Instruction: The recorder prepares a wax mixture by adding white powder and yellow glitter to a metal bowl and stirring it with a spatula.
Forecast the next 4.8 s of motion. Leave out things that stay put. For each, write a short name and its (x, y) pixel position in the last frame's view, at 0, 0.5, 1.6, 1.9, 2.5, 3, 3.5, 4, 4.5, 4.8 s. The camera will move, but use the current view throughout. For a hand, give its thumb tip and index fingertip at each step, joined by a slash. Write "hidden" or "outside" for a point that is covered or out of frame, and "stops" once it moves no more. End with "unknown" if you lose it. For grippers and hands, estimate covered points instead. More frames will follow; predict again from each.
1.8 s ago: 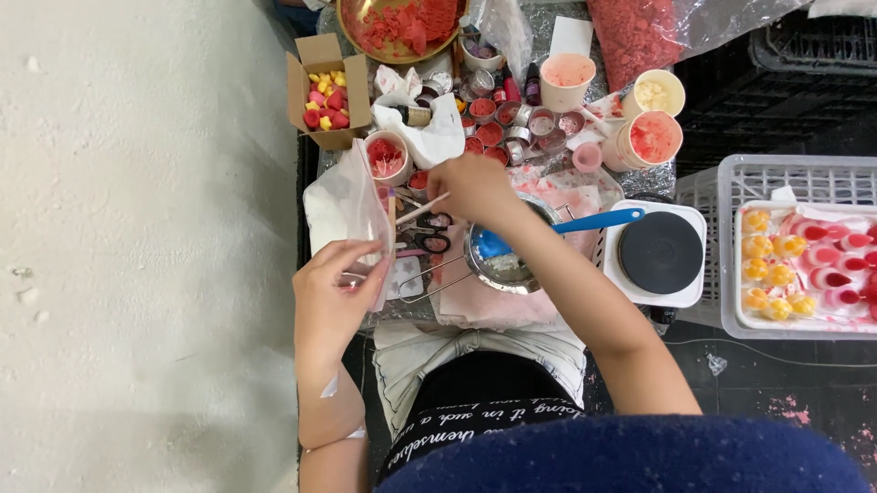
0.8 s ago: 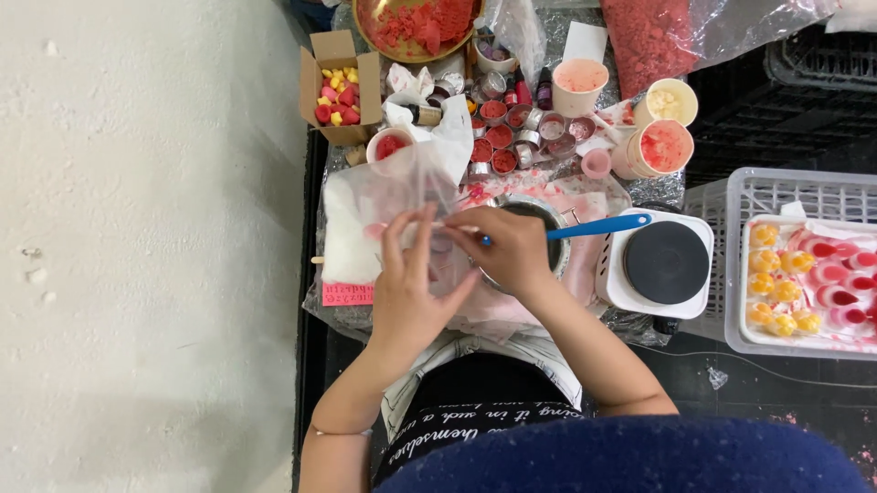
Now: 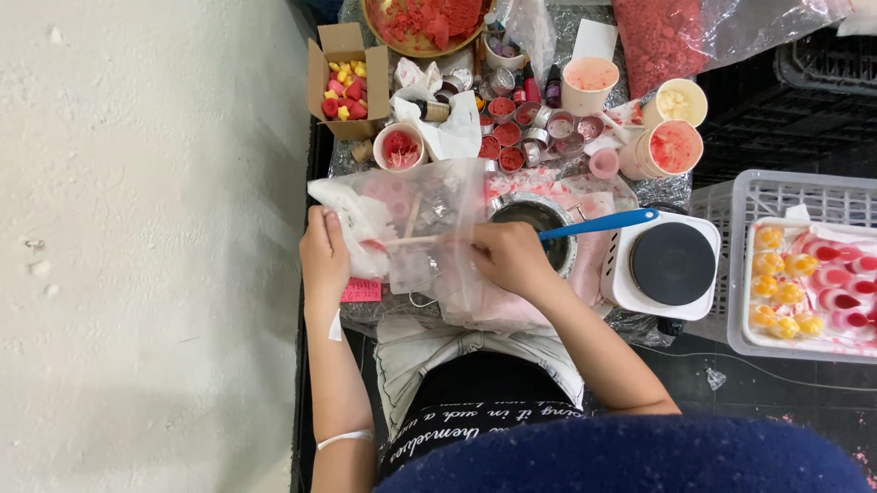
clear zip bag of white granules: (401, 226) (430, 215) (429, 199) (416, 200) (402, 197) (425, 198) (439, 207) (443, 207) (426, 205) (419, 199)
long pink spoon: (438, 238) (472, 233) (560, 231) (586, 237) (606, 248) (544, 230) (505, 235) (526, 233) (588, 238) (628, 243)
left hand: (331, 214)/(332, 216) (339, 200)/(343, 203) (339, 198)/(331, 210) (325, 201)/(318, 211) (313, 201)/(306, 211) (333, 200)/(328, 208) (349, 196)/(351, 205) (352, 196)/(353, 209) (334, 191)/(335, 206) (325, 190)/(329, 204)
right hand: (470, 249)/(465, 242) (516, 245)/(502, 235) (633, 241)/(614, 243) (656, 250)/(639, 248) (670, 270)/(655, 263) (601, 254)/(592, 242) (545, 248)/(531, 242) (589, 234)/(567, 235) (665, 244)/(640, 247) (696, 259)/(679, 256)

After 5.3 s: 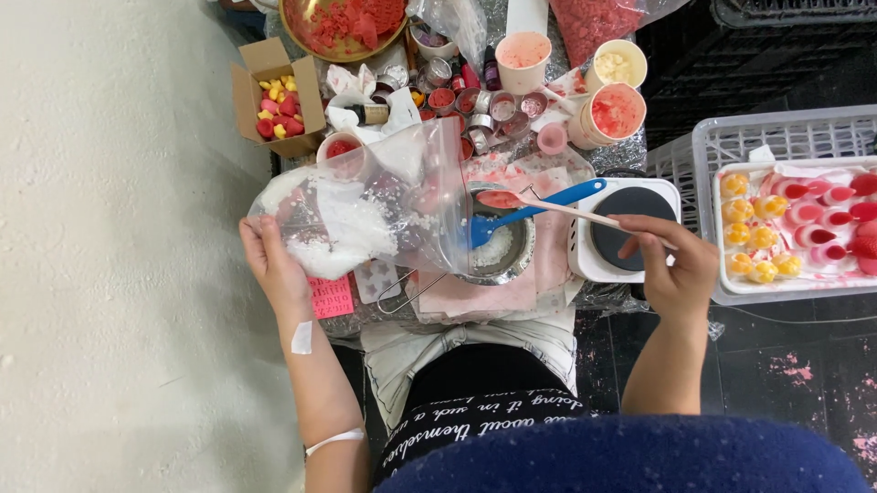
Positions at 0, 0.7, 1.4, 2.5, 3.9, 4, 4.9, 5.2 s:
clear zip bag of white granules: (367, 205) (378, 200) (401, 212) (359, 213) (357, 190) (352, 191) (365, 208) (371, 203)
long pink spoon: (575, 214) (579, 211) (469, 231) (574, 219) hidden hidden (440, 178) hidden
left hand: (263, 220)/(273, 227) (284, 226)/(297, 214) (307, 224)/(320, 214) (260, 231)/(272, 211) (309, 259)/(313, 254) (297, 256)/(288, 254) (313, 164)/(300, 140) (337, 167)/(323, 149)
right hand: (641, 226)/(629, 222) (655, 217)/(642, 216) (512, 250)/(508, 244) (634, 233)/(630, 228) (441, 191)/(441, 159) (440, 195)/(439, 166) (439, 202)/(451, 190) (410, 201)/(414, 182)

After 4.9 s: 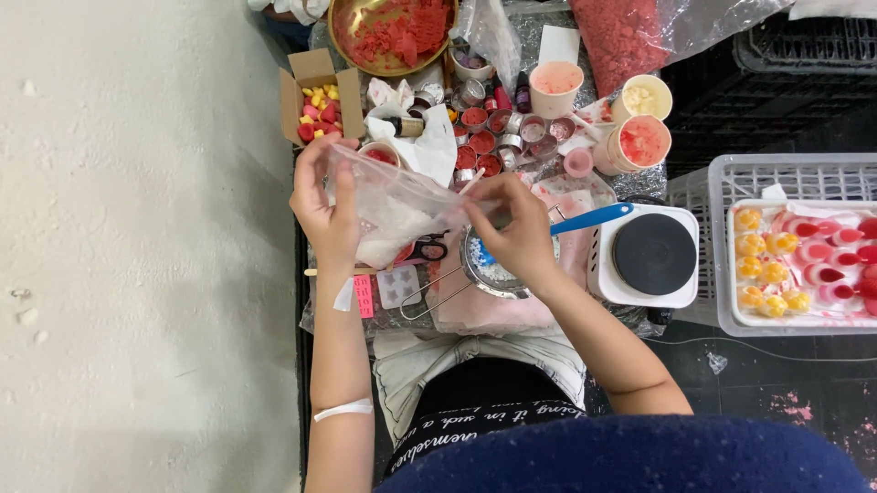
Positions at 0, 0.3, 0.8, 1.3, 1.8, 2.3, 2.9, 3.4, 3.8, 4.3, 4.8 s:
clear zip bag of white granules: (393, 208) (400, 205) (404, 208) (411, 218) (411, 213) (413, 220) (416, 220) (413, 217) (413, 220) (401, 207) (396, 193)
left hand: (348, 162)/(339, 139) (371, 167)/(359, 149) (388, 172)/(383, 162) (405, 184)/(397, 173) (406, 182)/(390, 167) (407, 184)/(395, 168) (411, 190)/(399, 178) (402, 183)/(384, 177) (410, 191)/(387, 180) (374, 201)/(352, 172) (344, 191)/(337, 186)
right hand: (464, 208)/(477, 197) (437, 205)/(443, 187) (424, 201)/(430, 176) (426, 193)/(431, 183) (430, 196)/(434, 185) (428, 195)/(432, 182) (433, 204)/(439, 191) (441, 217)/(456, 211) (452, 231)/(463, 216) (473, 235)/(482, 220) (437, 254)/(438, 190)

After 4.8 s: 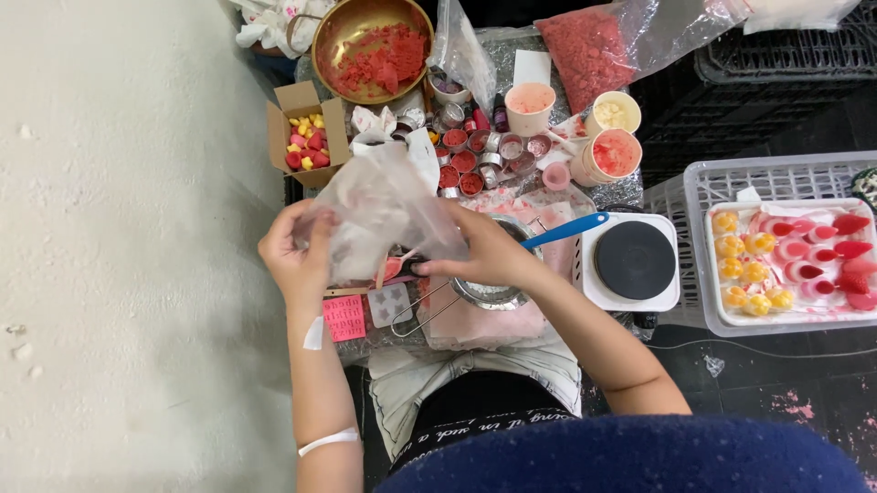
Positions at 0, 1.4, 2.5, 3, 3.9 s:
clear zip bag of white granules: (378, 208) (592, 37) (571, 45) stops
blue spatula: (539, 240) (539, 240) (555, 233) (607, 240) (547, 260)
steel melting bowl with wire handle: (492, 263) (492, 263) (511, 241) (512, 233) (499, 244)
left hand: (329, 210)/(323, 206) (433, 206)/(425, 180) (464, 292)/(454, 283) (468, 287)/(459, 276) (468, 298)/(453, 294)
right hand: (423, 265)/(419, 203) (643, 9)/outside (572, 239)/(581, 225) (624, 247)/(626, 245) (557, 259)/(559, 260)

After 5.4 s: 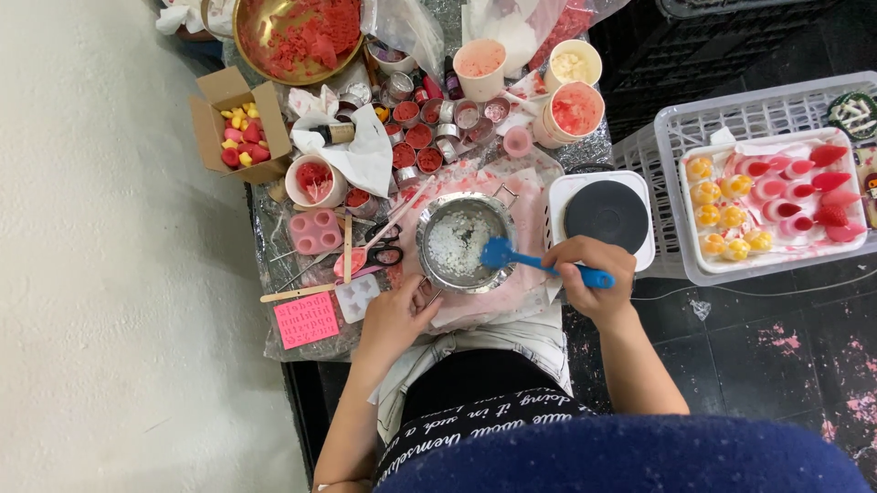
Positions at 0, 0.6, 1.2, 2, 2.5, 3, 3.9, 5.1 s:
blue spatula: (544, 264) (498, 259) (537, 252) (529, 248) (528, 283) (538, 256) (535, 265) (525, 249)
left hand: (439, 303)/(423, 293) (440, 305)/(426, 288) (443, 305)/(429, 286) (441, 305)/(427, 291) (442, 304)/(430, 283) (444, 305)/(431, 284) (462, 311)/(442, 301) (450, 315)/(429, 309)
right hand: (556, 257)/(555, 262) (510, 262)/(511, 264) (553, 247)/(546, 259) (553, 250)/(547, 258) (531, 286)/(535, 287) (578, 255)/(557, 263) (579, 246)/(556, 264) (580, 244)/(562, 254)

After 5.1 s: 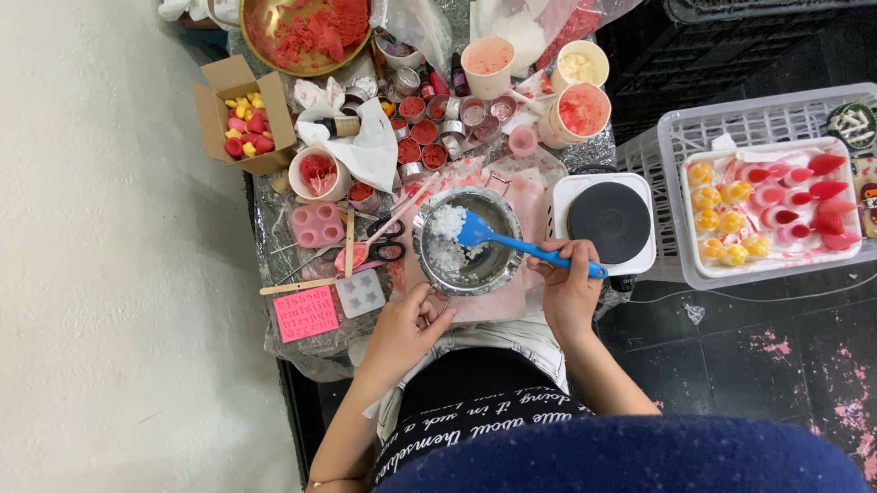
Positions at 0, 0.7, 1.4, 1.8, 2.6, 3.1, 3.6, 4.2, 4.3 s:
blue spatula: (529, 248) (570, 250) (575, 256) (571, 252) (588, 243) (587, 247) (587, 234) (538, 252) (526, 253)
small pink cup-shaped mold: (522, 140) (522, 140) (538, 141) (437, 158) (479, 226) (487, 225) (476, 220) (444, 211) (445, 208)
left hand: (453, 312)/(432, 305) (431, 259)/(417, 256) (529, 158)/(537, 125) (451, 170)/(431, 149) (486, 245)/(474, 206) (494, 244)/(484, 203) (491, 240)/(476, 208) (468, 220)/(444, 198) (470, 219)/(448, 195)
right hand: (585, 245)/(567, 254) (637, 252)/(613, 260) (642, 258)/(618, 266) (640, 253)/(617, 261) (670, 247)/(641, 256) (660, 243)/(631, 257) (650, 227)/(618, 240) (568, 250)/(552, 259) (560, 252)/(545, 262)

